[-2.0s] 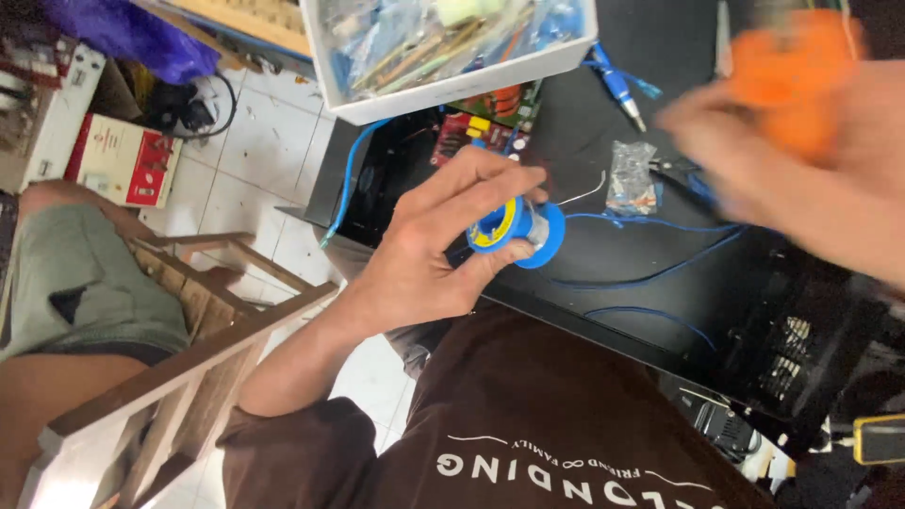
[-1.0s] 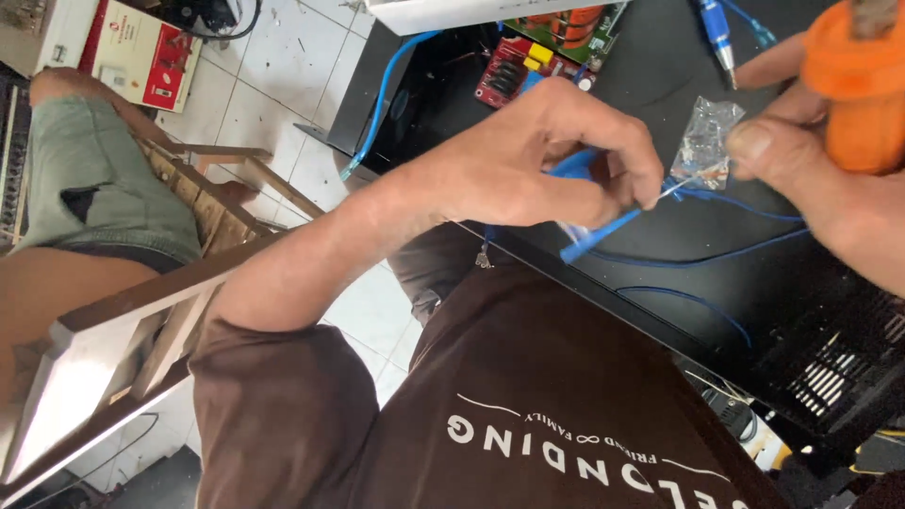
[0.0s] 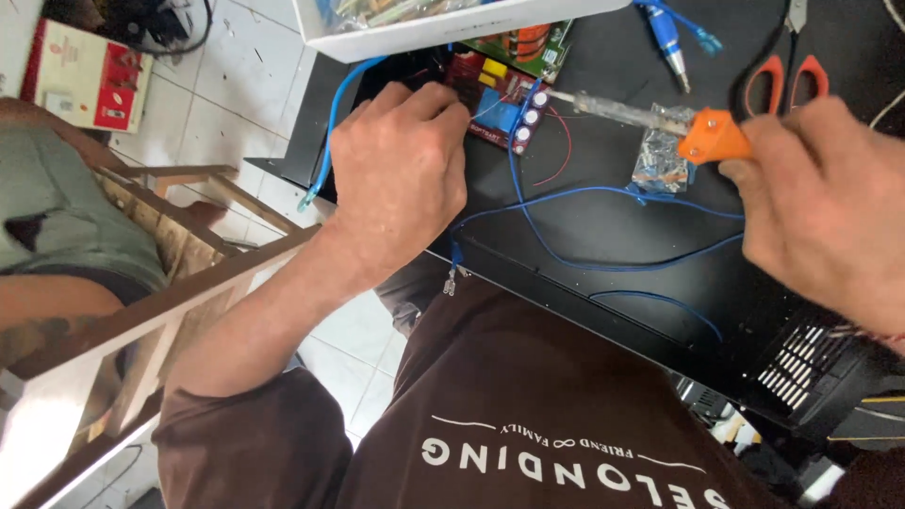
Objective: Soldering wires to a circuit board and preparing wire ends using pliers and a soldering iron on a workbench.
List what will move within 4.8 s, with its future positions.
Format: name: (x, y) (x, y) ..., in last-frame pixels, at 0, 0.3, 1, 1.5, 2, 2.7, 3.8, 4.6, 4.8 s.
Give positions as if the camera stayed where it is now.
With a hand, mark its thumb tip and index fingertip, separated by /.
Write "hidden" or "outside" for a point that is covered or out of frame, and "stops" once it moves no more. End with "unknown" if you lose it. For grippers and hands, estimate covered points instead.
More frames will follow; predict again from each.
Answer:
orange-handled soldering iron: (707, 137) (696, 144) (689, 140) (688, 139) (686, 142) (683, 137) stops
left hand: (439, 127)/(448, 133) (450, 113)/(458, 115) (465, 109)/(463, 104) (461, 107)/(462, 105) (461, 108)/(466, 104) (453, 104)/(461, 104) (454, 105)/(463, 103) (462, 108)/(470, 97) (460, 110)/(470, 100)
right hand: (734, 158)/(750, 125) (716, 170)/(736, 138) (707, 164)/(726, 141) (708, 166)/(724, 141) (708, 165)/(727, 143) (701, 163)/(722, 133) (702, 161)/(722, 130) (696, 157)/(720, 131) (696, 158)/(720, 135)

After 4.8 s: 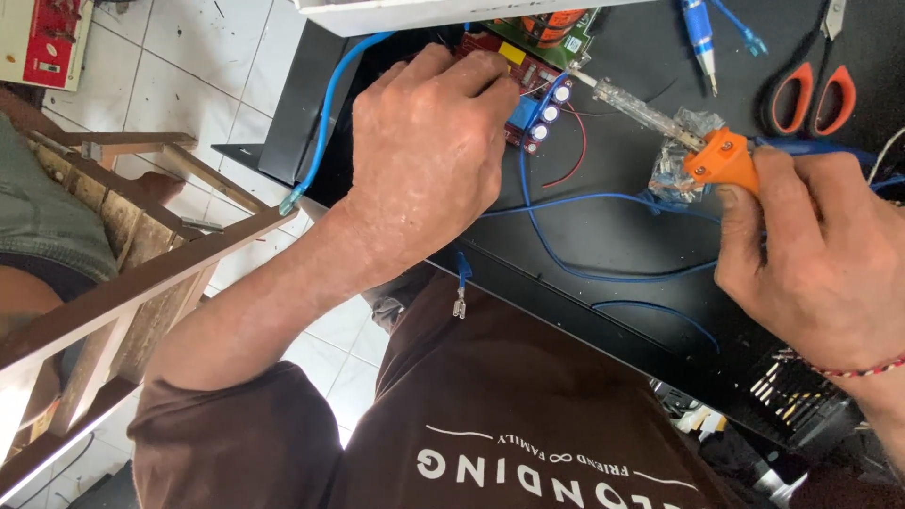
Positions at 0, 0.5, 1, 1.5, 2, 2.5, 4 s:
orange-handled soldering iron: (714, 157) (722, 156) (716, 156) (722, 154) (719, 156) (807, 143) (841, 160)
blue spool of solder wire: hidden hidden hidden hidden hidden (423, 172) (452, 198)
long blue wire with spade connector: (611, 195) (611, 195) (611, 195) (611, 195) (611, 195) (611, 195) (663, 185)
left hand: (483, 111)/(496, 101) (484, 111)/(494, 105) (484, 103)/(498, 101) (489, 98)/(501, 97) (479, 101)/(488, 96) (455, 109)/(457, 131) (591, 256)/(593, 270)
right hand: (732, 179)/(762, 156) (740, 182)/(769, 153) (737, 175)/(763, 152) (744, 179)/(770, 151) (733, 184)/(766, 153) (819, 182)/(854, 138) (858, 204)/(897, 170)

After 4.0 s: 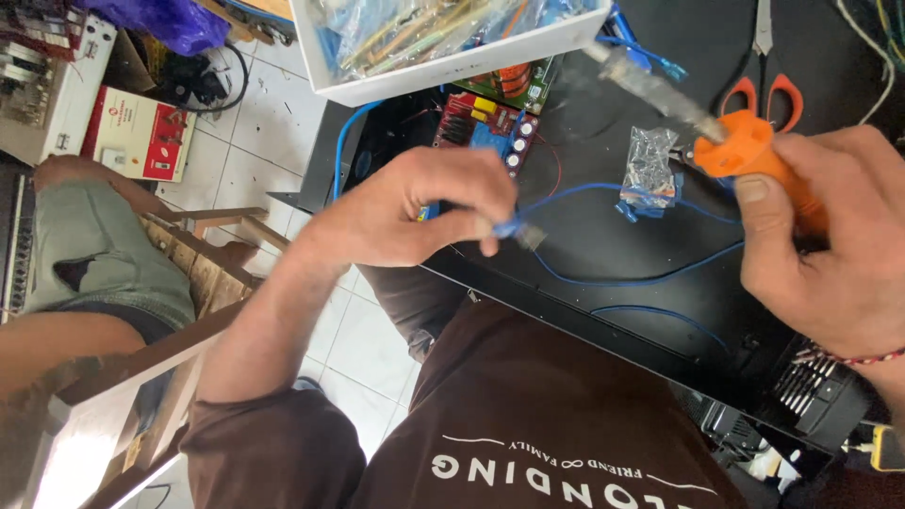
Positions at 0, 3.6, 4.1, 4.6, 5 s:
orange-handled soldering iron: (733, 146) hidden hidden hidden outside
blue spool of solder wire: (430, 211) (499, 222) stops
long blue wire with spade connector: (601, 185) (652, 215) (698, 211) (700, 216) (673, 216)
left hand: (496, 223)/(508, 238) (564, 271)/(570, 243) (618, 229)/(613, 229) (587, 251)/(607, 226) (593, 232)/(615, 220)

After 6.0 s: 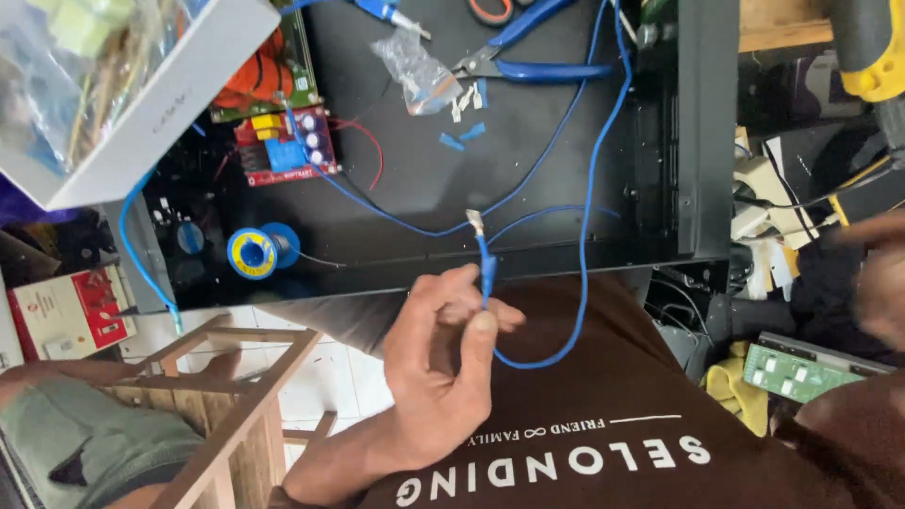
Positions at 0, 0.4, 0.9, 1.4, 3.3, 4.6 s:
orange-handled soldering iron: outside (877, 266) (830, 256) (875, 263) (808, 325) (614, 395)
blue spool of solder wire: (263, 250) (263, 250) (263, 250) (263, 250) (430, 368) (434, 359)
long blue wire with spade connector: (584, 262) (615, 278) (683, 242) (689, 251) (652, 244) (652, 244)
left hand: (481, 314)/(473, 276) (533, 319)/(518, 275) (654, 279)/(648, 274) (622, 296)/(620, 319) (444, 347)/(411, 335) (432, 354)/(428, 346)
right hand: (886, 263)/(837, 235) (749, 282)/(739, 262) (707, 266)/(729, 282) (737, 259)/(752, 263) (750, 326)/(721, 299) (620, 426)/(643, 400)

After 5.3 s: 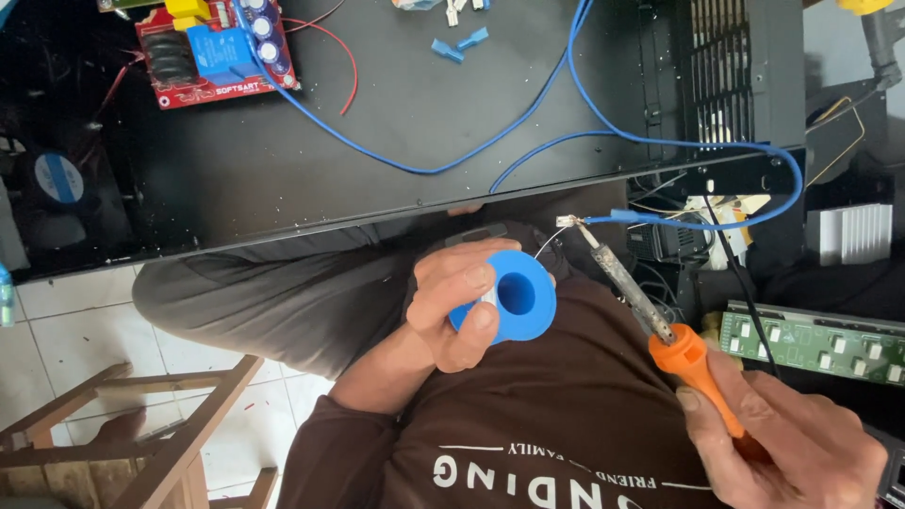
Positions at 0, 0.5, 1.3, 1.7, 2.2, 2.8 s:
blue spool of solder wire: (505, 297) (513, 299) (514, 290) (521, 285) (527, 281) (534, 274)
left hand: (487, 306)/(492, 280) (501, 310)/(503, 282) (499, 300)/(504, 275) (512, 290)/(511, 282) (530, 288)/(522, 281) (536, 281)/(532, 263)

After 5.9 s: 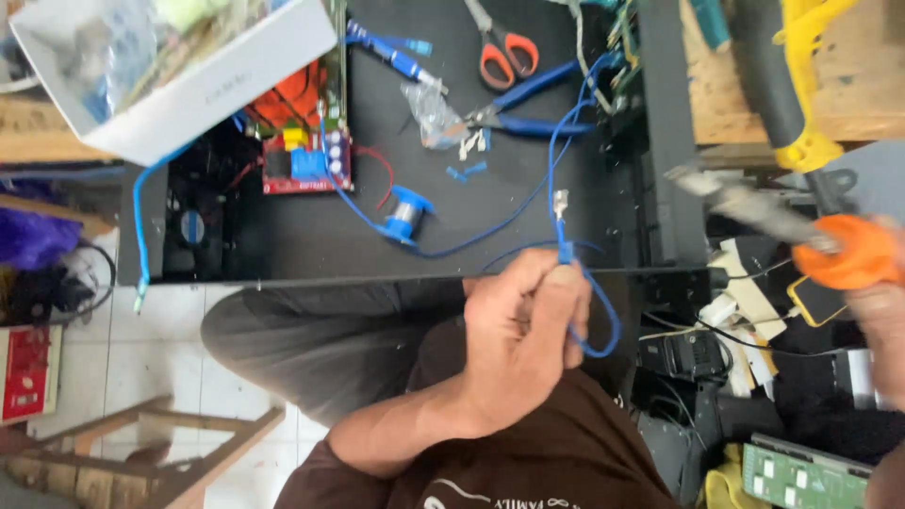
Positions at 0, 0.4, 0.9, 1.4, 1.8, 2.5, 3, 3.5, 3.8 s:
orange-handled soldering iron: (840, 252) (758, 252) (739, 258) (740, 259) (744, 261) (744, 267) (744, 269) stops
long blue wire with spade connector: (587, 276) (567, 244) stops
left hand: (569, 268)/(570, 326) (566, 265)/(544, 298) (561, 264)/(540, 296) (565, 264)/(543, 296) (563, 263)/(544, 293) (564, 263)/(549, 292) (566, 267)/(553, 291) (569, 266)/(556, 290) (565, 264)/(550, 296)
right hand: (861, 279)/(851, 227) (786, 285)/(796, 223) (771, 305)/(780, 236) (775, 299)/(778, 234) (775, 301)/(785, 234) (776, 307)/(787, 244) (779, 307)/(787, 244) (779, 309)/(782, 253) (782, 309)/(779, 247)

